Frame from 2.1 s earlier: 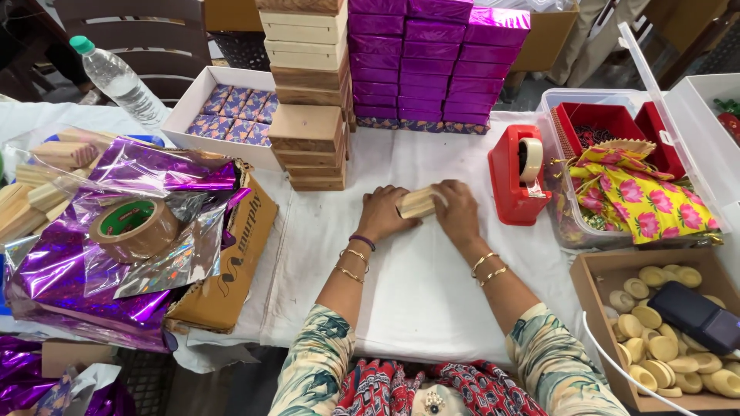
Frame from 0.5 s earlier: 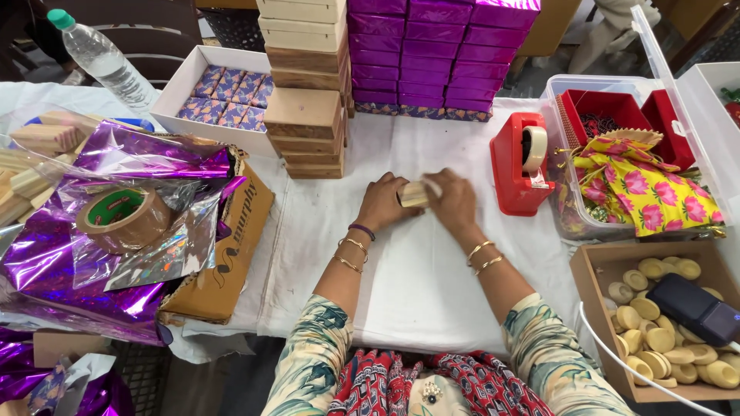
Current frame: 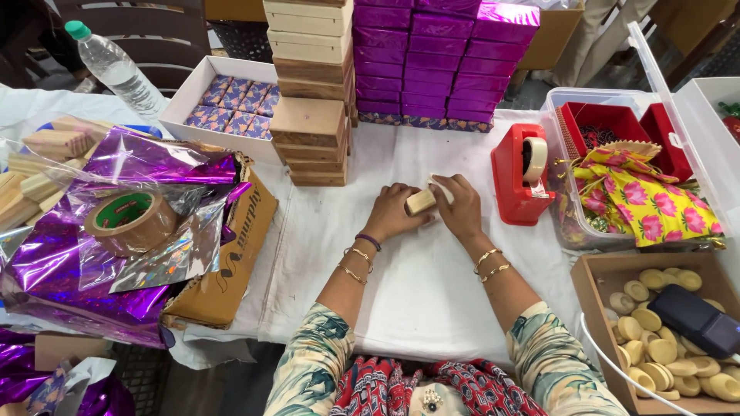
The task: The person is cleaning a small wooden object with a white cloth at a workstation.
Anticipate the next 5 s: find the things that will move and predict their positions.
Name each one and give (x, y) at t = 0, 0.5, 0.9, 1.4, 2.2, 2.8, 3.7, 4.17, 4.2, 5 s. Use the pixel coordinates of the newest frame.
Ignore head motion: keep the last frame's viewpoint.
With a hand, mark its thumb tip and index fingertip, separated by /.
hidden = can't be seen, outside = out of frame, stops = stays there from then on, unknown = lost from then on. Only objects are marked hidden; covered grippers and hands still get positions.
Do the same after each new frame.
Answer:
white cloth: (442, 188) (444, 186) (413, 199) (426, 196) (411, 205) (433, 193) (414, 204) (411, 205) (417, 202) (417, 207)
left hand: (429, 214)/(418, 192) (426, 218)/(412, 186) (423, 217)/(417, 187) (424, 220)/(416, 189) (424, 221)/(415, 188) (426, 219)/(414, 193) (418, 214)/(411, 192) (419, 232)/(407, 165) stops
right hand: (433, 187)/(434, 176) (430, 187)/(431, 175) (410, 204)/(411, 192) (416, 197)/(419, 187) (412, 204)/(416, 190) (420, 194)/(423, 183) (410, 206)/(412, 192) (410, 206)/(410, 195) (411, 203)/(411, 193) (416, 207)/(418, 196)

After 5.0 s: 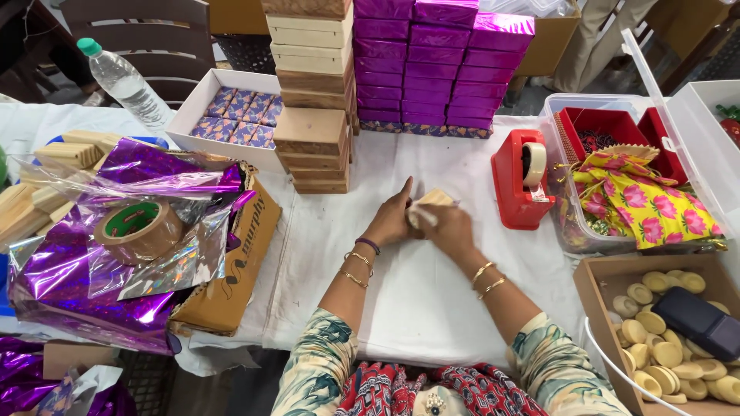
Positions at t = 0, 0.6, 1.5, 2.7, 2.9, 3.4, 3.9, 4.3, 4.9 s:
white cloth: (422, 215) (416, 213) (442, 199) (455, 194) (420, 209) (466, 189) (417, 214) (412, 220) (448, 198)
left hand: (425, 240)/(408, 176) (422, 234)/(410, 174) (432, 216)/(418, 196) (434, 228)/(421, 204) (431, 226)/(421, 201) (429, 205)/(422, 195) (422, 231)/(414, 176) (419, 230)/(415, 174) (428, 239)/(416, 173)
right hand: (421, 214)/(423, 204) (413, 216)/(413, 202) (434, 197)/(438, 186) (442, 189)/(448, 184) (423, 205)/(427, 194) (462, 181)/(465, 178) (416, 218)/(413, 204) (412, 221)/(412, 207) (440, 200)/(443, 189)

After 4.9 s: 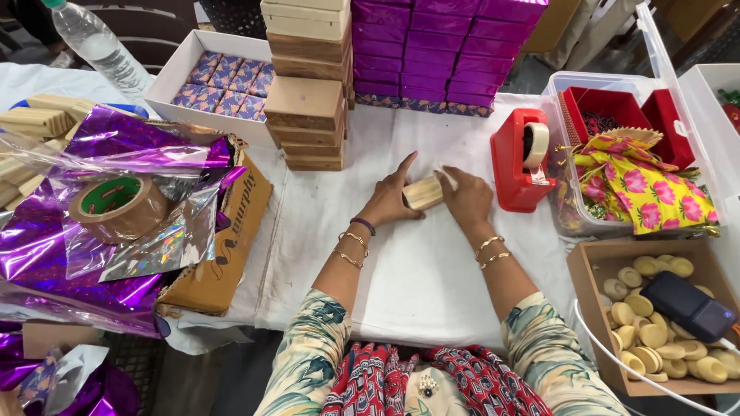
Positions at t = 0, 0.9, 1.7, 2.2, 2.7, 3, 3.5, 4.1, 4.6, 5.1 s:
small wooden box with swivel lid: (423, 193) (433, 180) (453, 171) (423, 195) (432, 192) (433, 194) (427, 189) (426, 191) (431, 192) (415, 172)
white cloth: (446, 178) (408, 194) (468, 150) (444, 181) (624, 225) (594, 234) (612, 232) stops
left hand: (424, 220)/(413, 151) (420, 207)/(417, 177) (436, 209)/(419, 168) (430, 208)/(429, 191) (430, 212)/(430, 183) (436, 216)/(434, 185) (427, 192)/(430, 171) (427, 202)/(424, 168) (441, 195)/(431, 170) (421, 178)/(409, 150)
right hand: (437, 179)/(440, 169) (410, 194)/(411, 177) (459, 146)/(473, 141) (430, 183)/(445, 167) (638, 227)/(636, 214) (600, 240)/(596, 235) (435, 198)/(446, 170) (439, 173)/(429, 155) (442, 166)/(429, 156) (413, 189)/(416, 161)

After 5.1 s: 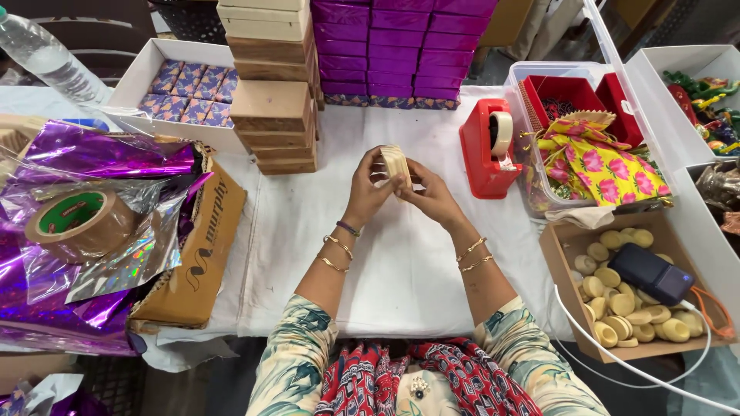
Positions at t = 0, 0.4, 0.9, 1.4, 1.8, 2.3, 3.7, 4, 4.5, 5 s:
small wooden box with swivel lid: (395, 169) (390, 169) (388, 169) (398, 177) (401, 183) (392, 185) (393, 183) (393, 186) (383, 184) (395, 178)
small round wooden cup: hidden hidden hidden hidden hidden hidden (663, 198) (446, 180) (402, 176) (400, 176)
left hand: (402, 175)/(388, 147) (392, 177)/(377, 141) (409, 192)/(398, 161) (411, 192)/(396, 162) (396, 207)/(381, 166) (388, 224)/(383, 159) (390, 217)/(384, 158) (390, 220)/(385, 160) (389, 221)/(376, 165) (384, 220)/(371, 160)
right hand: (394, 186)/(396, 158) (405, 209)/(398, 163) (408, 220)/(395, 186) (415, 195)/(423, 154) (511, 208)/(520, 181) (588, 253)/(590, 241) (664, 204)/(675, 195) (448, 186)/(448, 175) (410, 192)/(401, 177) (573, 204)/(581, 184)

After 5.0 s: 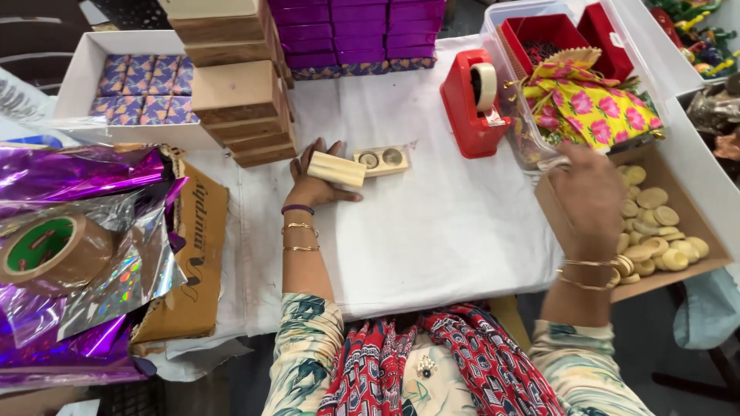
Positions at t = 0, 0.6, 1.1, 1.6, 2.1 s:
small round wooden cup: hidden hidden (468, 165) (393, 163) (393, 163)
left hand: (360, 209)/(339, 146) (363, 206)/(342, 148) (361, 210)/(343, 151) (362, 207)/(343, 148) (363, 155)/(328, 133)
right hand: (552, 172)/(559, 150) (598, 200)/(607, 184) (471, 167)/(474, 152) (395, 162)/(395, 151) (393, 184)/(394, 152)

